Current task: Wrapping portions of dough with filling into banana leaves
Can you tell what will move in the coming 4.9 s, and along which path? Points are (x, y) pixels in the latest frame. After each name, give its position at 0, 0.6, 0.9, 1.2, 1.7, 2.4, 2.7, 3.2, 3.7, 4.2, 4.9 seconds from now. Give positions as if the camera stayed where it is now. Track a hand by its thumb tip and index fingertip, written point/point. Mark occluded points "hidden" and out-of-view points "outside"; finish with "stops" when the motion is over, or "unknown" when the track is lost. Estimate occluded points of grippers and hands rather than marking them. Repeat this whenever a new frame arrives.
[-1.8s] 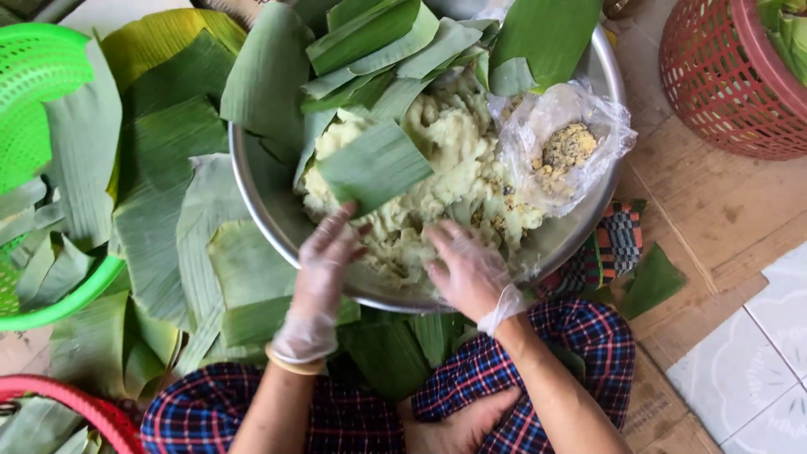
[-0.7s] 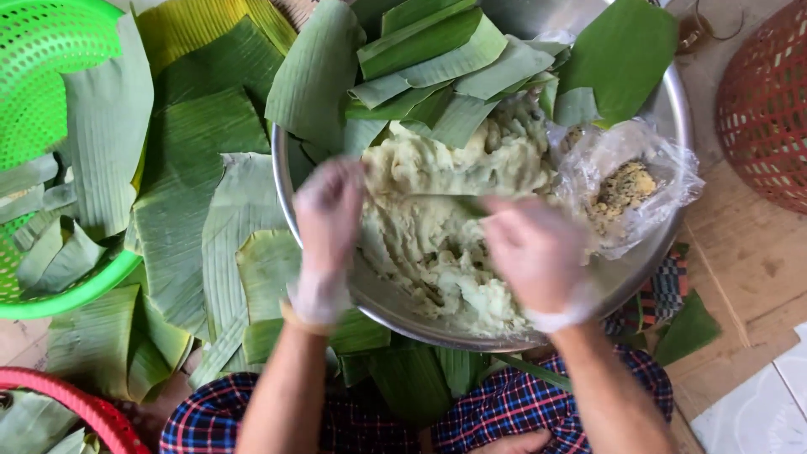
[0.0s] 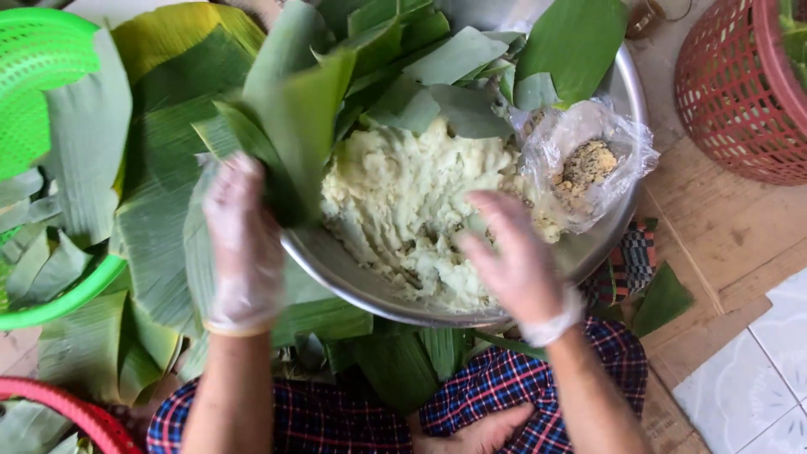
large glossy banana leaf wrapper: (306, 120) (472, 210) (406, 287) (400, 250) (423, 140) (444, 150) stops
dark ribbed banana leaf sheet: (252, 154) (271, 165) stops
portion of pale dough: hidden hidden hidden hidden hidden hidden (427, 247) (432, 262) (411, 261) (423, 273) (440, 266)
left hand: (261, 157)/(267, 170) (321, 249)/(310, 209) (360, 238)/(365, 207) (341, 219)/(340, 192) (339, 209)/(305, 178) (406, 234)/(419, 224) (400, 225)/(430, 217) (415, 226)/(425, 212) (399, 223)/(408, 219) (417, 261)/(416, 221) (428, 231)/(433, 221)
right hand: (461, 240)/(465, 190) (530, 189)/(529, 160) (387, 231)/(354, 170) (424, 253)/(425, 222) (430, 173)/(442, 180) (458, 297)/(454, 287) (415, 271)/(421, 228) (442, 269)/(434, 253) (478, 295)/(471, 288) (461, 305)/(448, 298) (444, 255)/(441, 248)

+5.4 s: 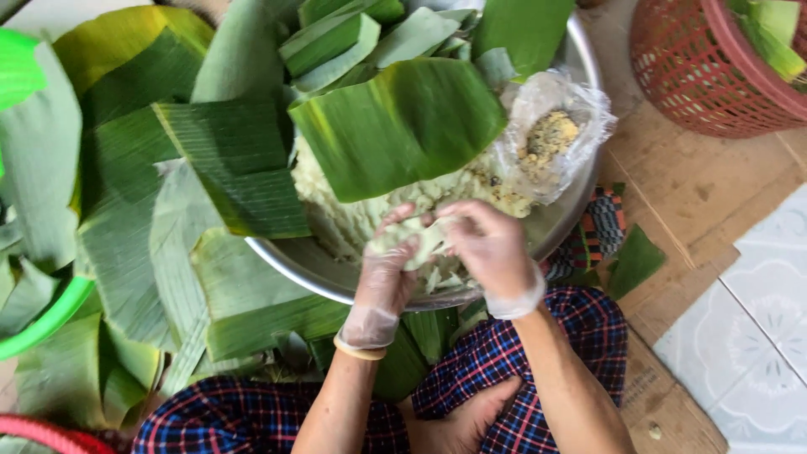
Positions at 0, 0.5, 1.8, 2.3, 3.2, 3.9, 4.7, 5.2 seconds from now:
portion of pale dough: (415, 238) (404, 244) (411, 237) (396, 237) (396, 223) (390, 239) (385, 241) (374, 243)
left hand: (414, 228)/(405, 201) (405, 228)/(408, 219) (374, 208)/(406, 192) (361, 211)/(395, 193) (368, 214)/(376, 188) (362, 216)/(383, 203) (386, 211)/(380, 201) (313, 230)/(347, 192)
right hand: (448, 227)/(441, 214) (529, 165)/(537, 143) (485, 182)/(479, 169) (404, 241)/(397, 242) (394, 234)/(391, 198) (405, 238)/(400, 223) (394, 257)/(386, 243) (378, 265)/(383, 203)

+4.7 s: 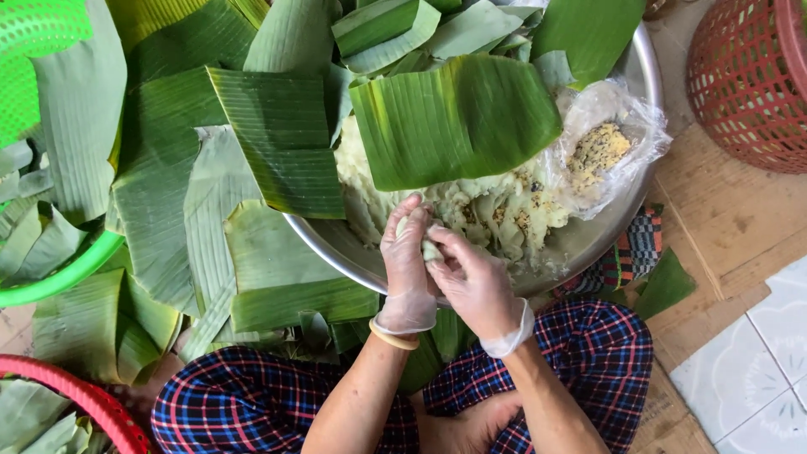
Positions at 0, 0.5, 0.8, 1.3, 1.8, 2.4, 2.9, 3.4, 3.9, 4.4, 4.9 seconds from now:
large glossy banana leaf wrapper: (454, 120) (454, 120) (462, 123) (416, 176) (438, 194) (432, 203) (415, 243) (410, 227) (386, 206) (393, 217) (389, 213)
portion of pale dough: (420, 240) (416, 241) (461, 186) (446, 194) (392, 238) (392, 244) (392, 247) (390, 239) (391, 237) (392, 236) hidden
left hand: (423, 209)/(418, 198) (357, 221)/(394, 187) (396, 144)/(367, 122) (372, 191)/(361, 187) (349, 227)/(364, 226) (375, 203)/(398, 207) (365, 202)/(385, 210) (363, 207)/(387, 200) (353, 197)/(382, 202) (352, 191)/(382, 203) (375, 194)/(390, 205)
right hand: (429, 257)/(423, 242) (415, 264)/(430, 202) (467, 172)/(450, 156) (452, 171)/(443, 153) (399, 238)/(392, 203) (423, 281)/(393, 230) (423, 242)/(442, 168) (515, 124)/(530, 90) (407, 273)/(375, 228) (435, 292)/(400, 263) (396, 255)/(408, 234)

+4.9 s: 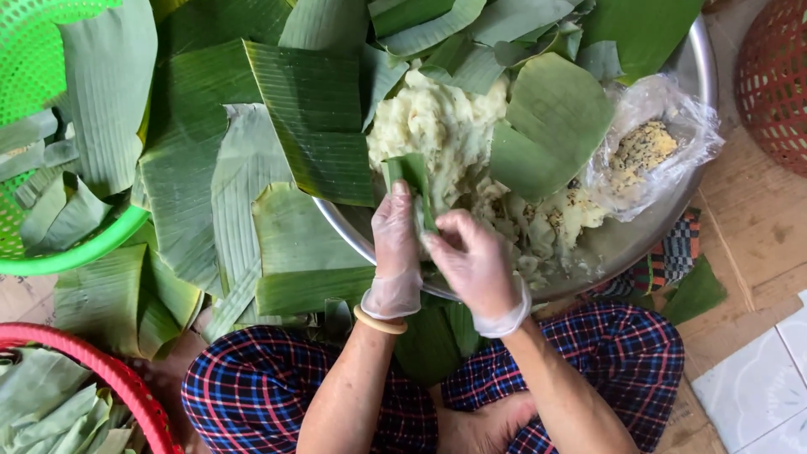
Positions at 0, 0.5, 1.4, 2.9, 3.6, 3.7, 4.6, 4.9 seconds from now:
large glossy banana leaf wrapper: (411, 199) (435, 194) (439, 213) (408, 195) (425, 209) (422, 212) (405, 226) (413, 241)
portion of pale dough: hidden hidden (427, 227) hidden (411, 221) hidden hidden hidden
left hand: (399, 178)/(413, 191) (431, 230)/(427, 176) (389, 187)/(419, 185) (378, 174)/(405, 179) (391, 198)/(420, 167) (400, 193)/(421, 177) (367, 183)/(389, 208) (391, 194)/(411, 206)
right hand: (417, 242)/(431, 221) (435, 235)/(445, 195) (463, 226)/(463, 217) (430, 275)/(416, 244) (432, 228)/(439, 179) (427, 238)/(428, 204) (410, 244)/(415, 230) (406, 236)/(406, 240)

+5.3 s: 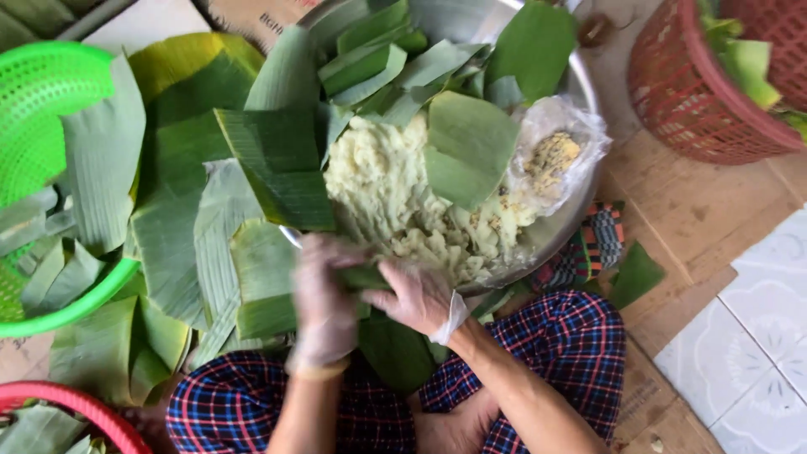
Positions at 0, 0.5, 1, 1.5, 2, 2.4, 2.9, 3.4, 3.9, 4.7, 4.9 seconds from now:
small dark banana leaf piece: hidden hidden (465, 98) (465, 98) (444, 80) (338, 190) (500, 207) (520, 75) hidden hidden hidden
rounded banana leaf piece with pale underside: (469, 149) (469, 149) (520, 188) (504, 188) (588, 159) (466, 91) (450, 125) (454, 121) (442, 122) stops
small banana leaf strip: hidden hidden hidden (383, 136) (436, 190) stops
left hand: (302, 232)/(321, 259) (490, 377)/(479, 361) (399, 133)/(406, 107) (345, 177)/(354, 164) (414, 97)/(408, 95) (308, 210)/(311, 209) (488, 257)/(482, 242) (429, 159)/(420, 160) (428, 140)/(408, 113) (405, 142)/(394, 110) (400, 124)/(397, 120)
right hand: (370, 286)/(384, 260) (502, 203)/(514, 178) (551, 204)/(559, 191) (544, 192)/(544, 190) (650, 147)/(647, 132) (463, 156)/(462, 153) (511, 220)/(498, 213) (503, 93)/(519, 83) (470, 159)/(445, 140) (443, 154)/(442, 118) (441, 156)/(441, 114)

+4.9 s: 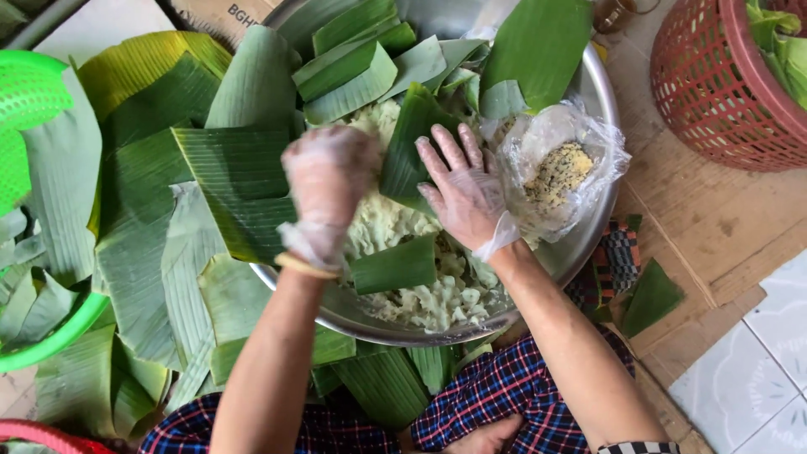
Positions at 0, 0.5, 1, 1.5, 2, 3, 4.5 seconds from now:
rounded banana leaf piece with pale underside: (421, 149) (426, 160) (426, 160) (420, 171) (452, 155) (382, 143) (382, 143)
small banana leaf strip: (393, 265) (369, 286) (268, 167) stops
left hand: (372, 152)/(368, 149) (147, 317)/(127, 288) (278, 306)/(281, 283) (422, 243)/(401, 223) (447, 142)/(433, 118) (305, 213)/(283, 177) (385, 251)/(386, 231)
right hand: (423, 186)/(419, 140) (406, 265)/(400, 234) (345, 260)/(358, 250) (397, 312)/(410, 312) (393, 304)/(395, 289) (423, 310)/(423, 318) (409, 275)/(395, 254)

